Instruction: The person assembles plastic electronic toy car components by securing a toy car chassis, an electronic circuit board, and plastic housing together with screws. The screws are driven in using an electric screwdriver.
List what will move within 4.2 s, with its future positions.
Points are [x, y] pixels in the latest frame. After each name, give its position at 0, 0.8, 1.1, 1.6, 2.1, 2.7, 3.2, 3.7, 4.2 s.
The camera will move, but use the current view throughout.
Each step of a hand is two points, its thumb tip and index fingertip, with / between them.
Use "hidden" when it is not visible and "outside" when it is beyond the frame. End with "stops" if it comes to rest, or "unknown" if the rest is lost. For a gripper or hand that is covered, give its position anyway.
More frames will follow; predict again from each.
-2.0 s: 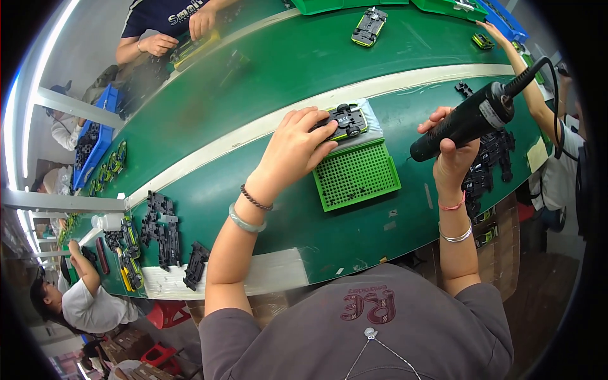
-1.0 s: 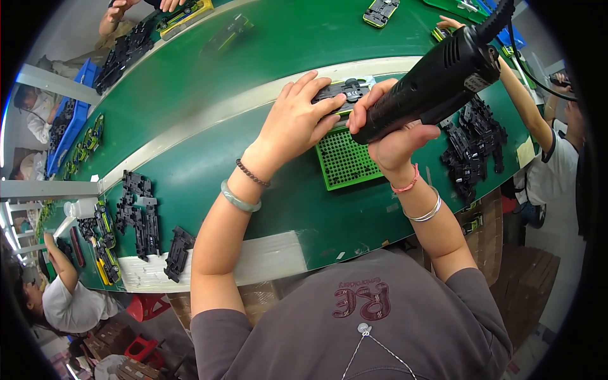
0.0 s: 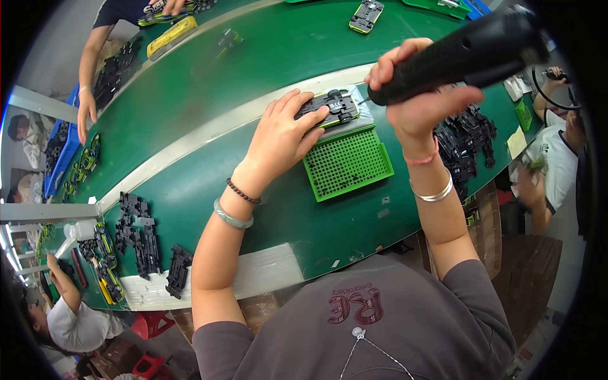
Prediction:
black electric screwdriver: [456, 57] [392, 27] [386, 31] [396, 75] [382, 76] [404, 41] [322, 35] [393, 80] [375, 78]
lime green and black toy car: [326, 111] [324, 112] [326, 112] [319, 105] [317, 105] [305, 116] [301, 121] [311, 116] hidden
left hand: [318, 131]/[326, 110] [317, 132]/[325, 112] [318, 132]/[326, 112] [319, 133]/[326, 114] [315, 132]/[321, 119] [290, 141]/[281, 102] [293, 141]/[286, 107] [293, 140]/[282, 108] unknown
right hand: [487, 106]/[393, 51] [403, 52]/[354, 57] [399, 47]/[351, 60] [418, 129]/[344, 94] [392, 123]/[333, 102] [448, 109]/[325, 60] [354, 73]/[281, 68] [416, 121]/[344, 96] [381, 127]/[331, 102]

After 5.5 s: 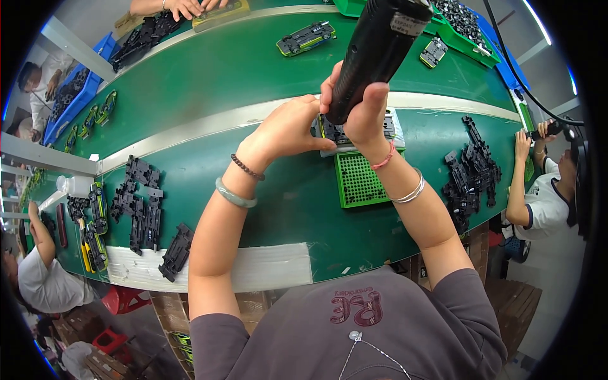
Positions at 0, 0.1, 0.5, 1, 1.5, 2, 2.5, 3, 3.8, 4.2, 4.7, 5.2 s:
black electric screwdriver: [375, 52] [363, 50] [364, 44] [491, 133] [469, 143] [470, 151] [461, 136] [458, 123] [476, 143] [472, 148] [468, 156] [471, 148]
lime green and black toy car: [346, 132] [341, 131] [340, 130] [267, 74] [252, 81] [335, 67] [92, 208] [177, 340] hidden hidden hidden hidden
lime green and black toy car: [306, 38] [306, 38] [306, 38] [306, 38] [306, 38] [306, 38] [306, 38] [306, 38] [306, 38] [306, 38] [355, 34] [384, 67]
left hand: [330, 146]/[327, 115] [329, 145]/[325, 116] [327, 147]/[324, 114] [256, 68]/[255, 44] [268, 71]/[261, 58] [324, 77]/[329, 61] [95, 224]/[81, 214] [173, 341]/[167, 345] [176, 316]/[170, 313] [80, 284]/[72, 282] [334, 47]/[333, 31] [345, 83]/[354, 62]
right hand: [388, 90]/[329, 79] [378, 81]/[325, 80] [369, 77]/[326, 83] [493, 169]/[450, 125] [472, 169]/[438, 143] [471, 179]/[440, 144] [469, 152]/[438, 131] [466, 141]/[438, 115] [475, 165]/[441, 140] [469, 175]/[436, 151] [468, 186]/[436, 150] [472, 176]/[434, 153]

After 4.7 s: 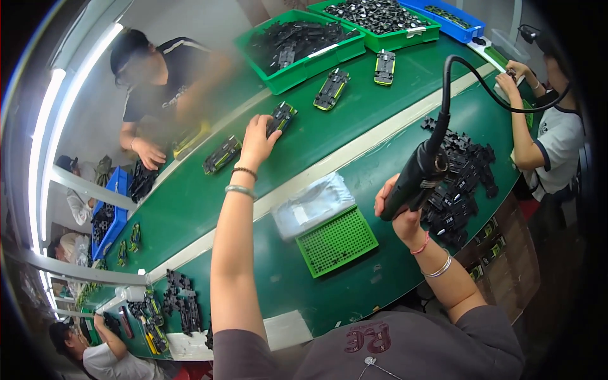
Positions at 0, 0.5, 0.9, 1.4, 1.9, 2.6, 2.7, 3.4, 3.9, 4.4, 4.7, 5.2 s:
black electric screwdriver: [415, 180] [414, 171] [415, 173] [378, 194] [360, 197] [370, 139] [364, 129] [331, 132] [370, 147] [369, 198] [361, 198] [345, 182]
lime green and black toy car: [279, 120] [289, 153] [314, 199] [314, 201] [314, 201] [314, 200] [316, 199] [314, 201] [316, 198] [316, 198] [315, 199] [304, 203]
left hand: [278, 134]/[270, 120] [284, 173]/[282, 153] [306, 221]/[308, 198] [309, 218]/[311, 197] stops
right hand: [415, 220]/[385, 190] [416, 207]/[383, 194] [419, 220]/[383, 190] [406, 241]/[337, 211] [371, 244]/[328, 214] [407, 167]/[335, 145] [389, 156]/[333, 142] [344, 138]/[320, 155] [397, 176]/[329, 164] [391, 241]/[334, 213] [373, 245]/[330, 214] [391, 230]/[304, 191]

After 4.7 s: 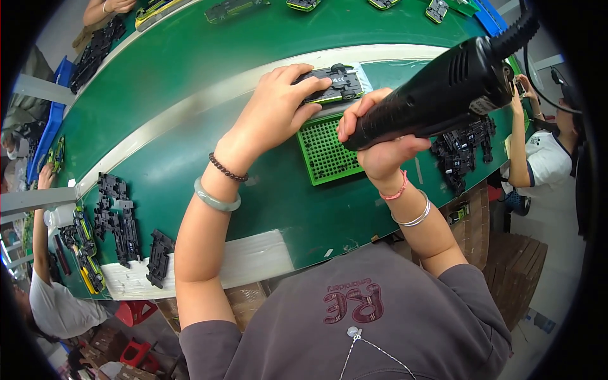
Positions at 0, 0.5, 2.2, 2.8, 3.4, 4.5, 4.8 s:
black electric screwdriver: [429, 95] [470, 62] [454, 98] [455, 101] [443, 89] [443, 95] [447, 109]
lime green and black toy car: [328, 86] [309, 88] [145, 89] [305, 28] [71, 209] hidden hidden
left hand: [314, 107]/[327, 82] [281, 116]/[278, 70] [161, 81]/[156, 61] [300, 39]/[300, 21] [82, 225]/[63, 217] [76, 279]/[72, 276] [244, 14]/outside
right hand: [441, 155]/[362, 104] [503, 140]/[379, 51] [464, 131]/[416, 98] [461, 137]/[416, 105] [451, 114]/[413, 88] [448, 129]/[410, 97] [452, 145]/[414, 108]

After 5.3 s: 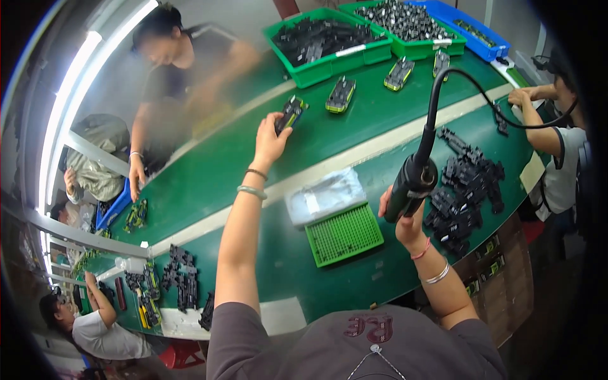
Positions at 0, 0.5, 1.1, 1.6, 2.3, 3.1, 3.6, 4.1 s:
black electric screwdriver: [410, 188] [426, 188] [389, 198] [381, 202] [389, 143] [379, 197] [372, 198] [386, 127]
lime green and black toy car: [290, 115] [323, 197] stops
left hand: [289, 130]/[280, 116] [314, 214]/[314, 193] [318, 214]/[317, 193] [319, 214]/[317, 194] [317, 215]/[323, 193] stops
right hand: [406, 220]/[386, 209] [422, 227]/[395, 196] [404, 251]/[349, 210] [386, 249]/[343, 214] [426, 189]/[354, 154] [390, 242]/[344, 213] [376, 250]/[340, 213] [407, 163]/[356, 141]

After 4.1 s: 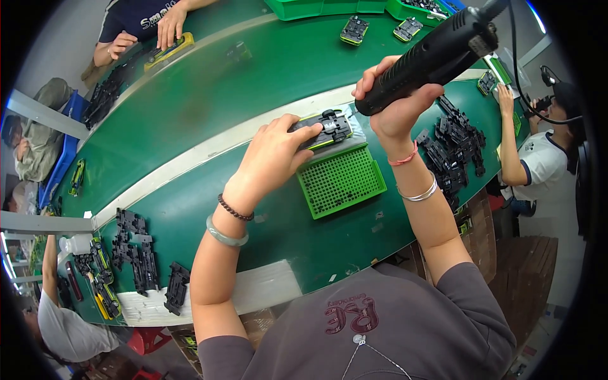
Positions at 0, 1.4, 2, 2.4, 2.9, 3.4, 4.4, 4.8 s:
black electric screwdriver: [427, 61] [405, 126] [394, 122] [420, 79] [307, 53] [267, 64] [423, 114] [432, 120]
lime green and black toy car: [320, 131] [319, 130] [318, 128] [303, 133] [299, 142] [310, 131] [159, 137] [256, 84]
left hand: [307, 153]/[318, 127] [308, 149]/[319, 124] [309, 152]/[317, 125] [277, 159]/[270, 122] [285, 162]/[280, 127] [282, 162]/[270, 133] [173, 131]/[166, 117] [266, 73]/[261, 59]
right hand: [453, 100]/[379, 70] [432, 174]/[353, 140] [407, 175]/[343, 144] [457, 144]/[341, 89] [326, 97]/[271, 96] [268, 102]/[259, 114] [430, 141]/[396, 124] [433, 150]/[399, 135]

